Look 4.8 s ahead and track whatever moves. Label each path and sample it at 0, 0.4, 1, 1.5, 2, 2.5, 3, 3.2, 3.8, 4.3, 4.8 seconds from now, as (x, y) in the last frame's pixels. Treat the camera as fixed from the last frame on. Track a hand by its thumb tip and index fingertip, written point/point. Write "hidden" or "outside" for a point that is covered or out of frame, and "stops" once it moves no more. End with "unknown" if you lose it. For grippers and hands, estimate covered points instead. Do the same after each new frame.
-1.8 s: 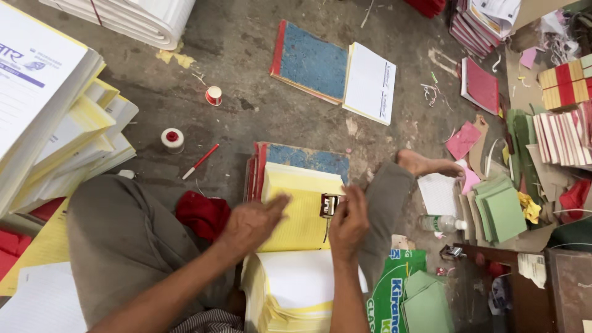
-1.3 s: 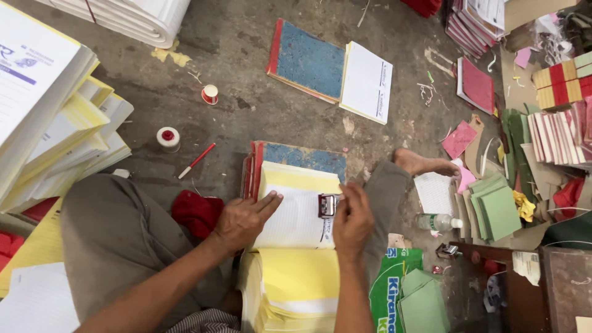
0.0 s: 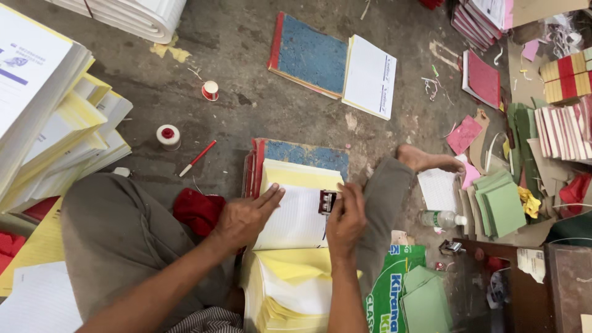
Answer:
left hand: (273, 213)/(283, 193) (287, 236)/(295, 215) (270, 212)/(283, 192) (268, 212)/(281, 193) (267, 205)/(279, 190) (270, 211)/(282, 195) (269, 210)/(285, 195) (285, 241)/(297, 219) (277, 213)/(284, 194) (277, 215)/(284, 193) (269, 208)/(281, 188)
right hand: (345, 189)/(345, 174) (352, 188)/(353, 174) (347, 193)/(346, 179) (346, 189)/(345, 177) (347, 187)/(344, 173) (350, 191)/(349, 177) (356, 193)/(354, 180) (358, 190)/(358, 177) (347, 188)/(346, 175) stops

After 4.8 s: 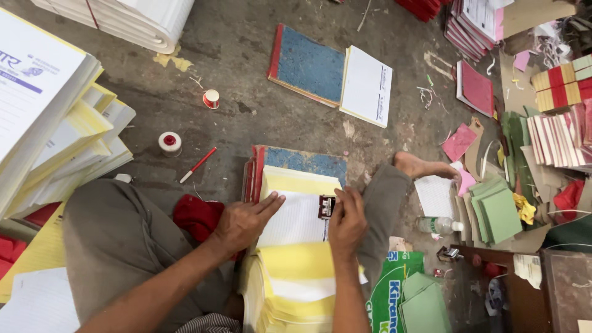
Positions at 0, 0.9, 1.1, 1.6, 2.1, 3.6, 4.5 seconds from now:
metal numbering stamp: (327, 206) (332, 210) (343, 199) stops
left hand: (270, 213)/(283, 194) (279, 220)/(287, 201) (278, 224)/(291, 210) (278, 228)/(292, 211) (276, 229)/(292, 214) (280, 245)/(290, 234) (276, 231)/(292, 212)
right hand: (345, 194)/(342, 180) (350, 198)/(349, 185) (362, 196)/(361, 185) (362, 195)/(361, 182) (359, 192)/(357, 179) (360, 197)/(358, 184) (360, 197)/(356, 182)

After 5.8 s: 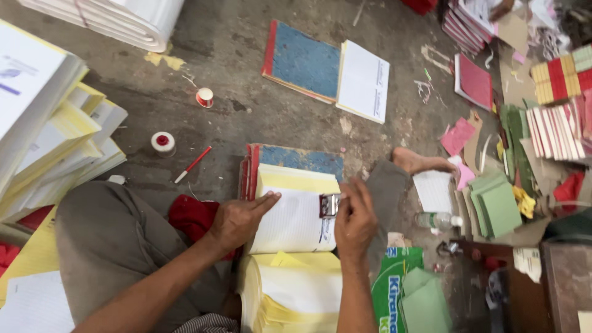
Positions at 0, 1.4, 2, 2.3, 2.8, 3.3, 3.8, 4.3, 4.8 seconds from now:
metal numbering stamp: (330, 205) (329, 197) (334, 192) (327, 202) (331, 204) (347, 202) (328, 202) (345, 198) (344, 198)
left hand: (262, 207)/(278, 192) (260, 208)/(275, 191) (269, 234)/(287, 217) (263, 213)/(277, 196) (267, 217)/(279, 199) (273, 232)/(289, 217) (254, 210)/(272, 192) (253, 212)/(271, 194) (259, 217)/(274, 200)
right hand: (347, 196)/(344, 182) (345, 192)/(343, 179) (354, 193)/(351, 179) (343, 191)/(340, 176) (348, 194)/(345, 179) (365, 193)/(365, 182) (346, 192)/(343, 177) (367, 187)/(367, 176) (366, 187)/(366, 176)

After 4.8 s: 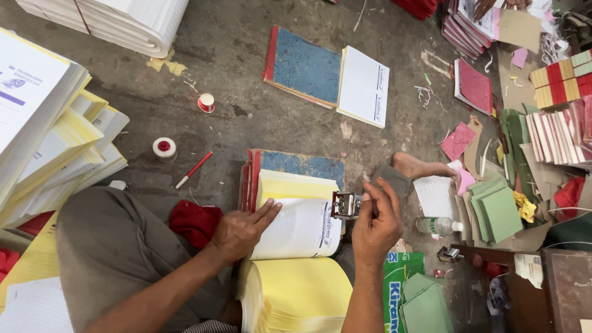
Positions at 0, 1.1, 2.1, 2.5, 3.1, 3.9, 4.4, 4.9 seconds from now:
metal numbering stamp: (347, 205) (328, 214) (326, 214) (326, 212) (330, 211) (343, 209) (334, 199) (334, 202)
left hand: (261, 222)/(276, 206) (272, 223)/(282, 203) (269, 226)/(281, 205) (272, 234)/(284, 211) (264, 217)/(277, 200) (283, 259)/(290, 237) (280, 248)/(292, 226) (280, 258)/(293, 235)
right hand: (368, 195)/(369, 184) (346, 201)/(343, 187) (345, 202)/(342, 188) (344, 199)/(340, 186) (348, 202)/(344, 189) (361, 200)/(360, 187) (355, 200)/(353, 186) (354, 201)/(351, 187)

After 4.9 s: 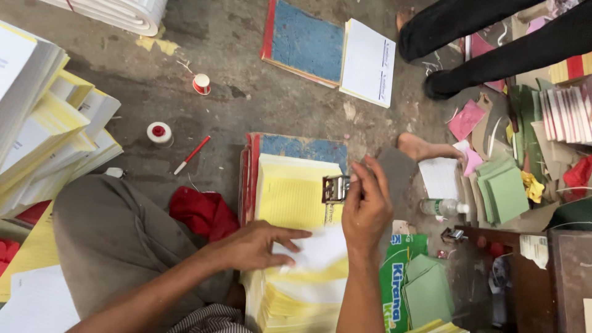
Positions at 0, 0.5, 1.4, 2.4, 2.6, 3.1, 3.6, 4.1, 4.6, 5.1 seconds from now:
metal numbering stamp: (337, 189) (337, 196) (338, 189) (339, 188) (331, 203) (350, 194) (341, 191) (341, 189) (338, 184) (337, 187)
left hand: (283, 245)/(296, 223) (282, 237)/(294, 214) (274, 228)/(288, 212) (275, 235)/(290, 219) (270, 214)/(278, 196) (284, 246)/(297, 219) (282, 234)/(293, 218) (274, 224)/(289, 207) (276, 226)/(290, 207) (274, 229)/(289, 213)
right hand: (358, 187)/(355, 172) (356, 194)/(355, 179) (359, 188)/(357, 176) (360, 188)/(359, 174) (347, 192)/(345, 177) (369, 182)/(367, 171) (361, 188)/(359, 175) (363, 188)/(360, 175) (359, 185)/(356, 172) (358, 185)/(355, 174)

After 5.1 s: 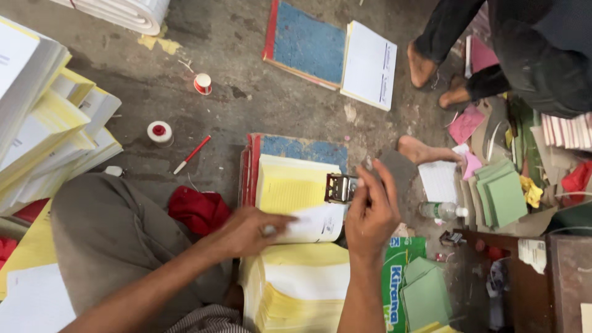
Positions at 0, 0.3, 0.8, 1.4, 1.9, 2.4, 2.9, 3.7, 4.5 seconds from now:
metal numbering stamp: (341, 189) (334, 202) (338, 202) (345, 196) (340, 191) (342, 189) (349, 191) (343, 198) (330, 200)
left hand: (278, 230)/(292, 214) (271, 211)/(285, 192) (272, 206)/(286, 190) (280, 226)/(295, 208) (276, 222)/(290, 204) (280, 228)/(292, 213) (262, 205)/(278, 189) (272, 213)/(288, 198) (276, 221)/(286, 197)
right hand: (362, 188)/(360, 176) (352, 191)/(349, 177) (356, 193)/(354, 178) (366, 193)/(364, 179) (363, 192)/(359, 178) (362, 189)/(360, 176) (372, 193)/(371, 180) (358, 194)/(357, 180) (349, 188)/(346, 174)

